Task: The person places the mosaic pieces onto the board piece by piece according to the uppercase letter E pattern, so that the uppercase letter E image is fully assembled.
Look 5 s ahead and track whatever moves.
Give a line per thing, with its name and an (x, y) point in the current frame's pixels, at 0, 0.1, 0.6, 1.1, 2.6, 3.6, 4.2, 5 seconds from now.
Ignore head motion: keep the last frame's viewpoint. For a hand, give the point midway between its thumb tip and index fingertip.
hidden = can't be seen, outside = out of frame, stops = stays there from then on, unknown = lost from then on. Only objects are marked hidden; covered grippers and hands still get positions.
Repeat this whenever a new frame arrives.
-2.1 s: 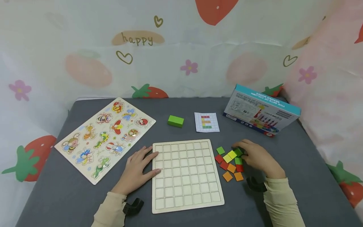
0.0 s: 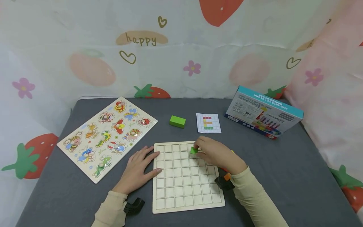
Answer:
green square mosaic tile: (194, 150) (188, 151) (177, 156) stops
green square mosaic tile: (240, 162) (240, 162) (240, 162) (240, 162) (239, 162) (239, 157) (240, 155) (210, 146)
right hand: (193, 151) (187, 152) (176, 155) (175, 154) (232, 157) (231, 153) (234, 153) (207, 146)

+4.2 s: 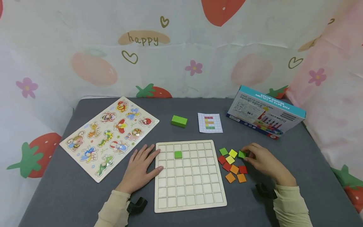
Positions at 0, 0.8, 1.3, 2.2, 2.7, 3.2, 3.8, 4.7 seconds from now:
green square mosaic tile: (242, 154) (211, 145) (190, 153) (185, 154) stops
right hand: (236, 152) (209, 146) (189, 152) (185, 153) (184, 153) (208, 145) (238, 167) (236, 167)

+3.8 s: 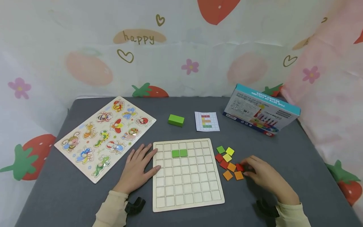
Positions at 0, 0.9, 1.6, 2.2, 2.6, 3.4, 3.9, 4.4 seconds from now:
red square mosaic tile: (239, 167) (239, 165) (226, 154) (192, 152) stops
right hand: (235, 165) (233, 165) (220, 155) (192, 153) (190, 153) (189, 152) (210, 142) (224, 149)

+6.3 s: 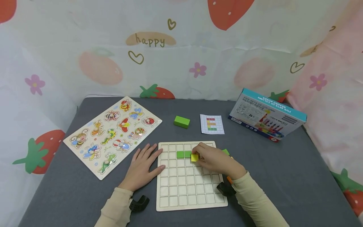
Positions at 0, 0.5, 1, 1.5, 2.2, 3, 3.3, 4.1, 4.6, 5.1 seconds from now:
yellow square mosaic tile: (195, 158) (183, 161) (180, 162) stops
red square mosaic tile: (228, 167) (228, 167) (228, 167) (228, 167) (228, 167) (228, 167) (228, 167) (222, 164) (198, 167) (182, 170)
right hand: (191, 156) (183, 160) (180, 162) (179, 161) (183, 161) (222, 163) (222, 165) (218, 164) (196, 167) (182, 169)

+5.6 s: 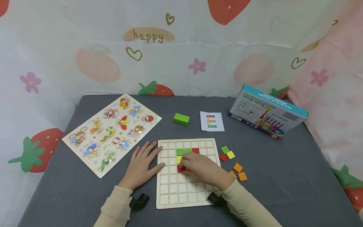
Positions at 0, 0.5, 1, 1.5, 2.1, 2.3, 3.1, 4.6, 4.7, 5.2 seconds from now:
green square mosaic tile: (225, 149) (225, 149) (225, 149) (225, 149) (224, 149) (225, 148) (206, 152) (189, 168) stops
right hand: (179, 168) (179, 167) (196, 156) (221, 146) (218, 147) (218, 146) (204, 152) (187, 167) (187, 167) (203, 158)

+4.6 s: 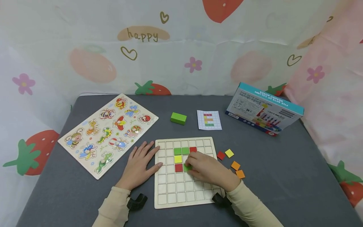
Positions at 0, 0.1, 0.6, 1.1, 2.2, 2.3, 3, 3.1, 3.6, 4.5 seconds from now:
red square mosaic tile: (221, 156) (221, 156) (221, 156) (221, 156) (218, 153) (214, 154) (197, 167) stops
right hand: (185, 167) (185, 167) (201, 156) (214, 155) (213, 154) (209, 155) (195, 166) (194, 166) (192, 166) (206, 153)

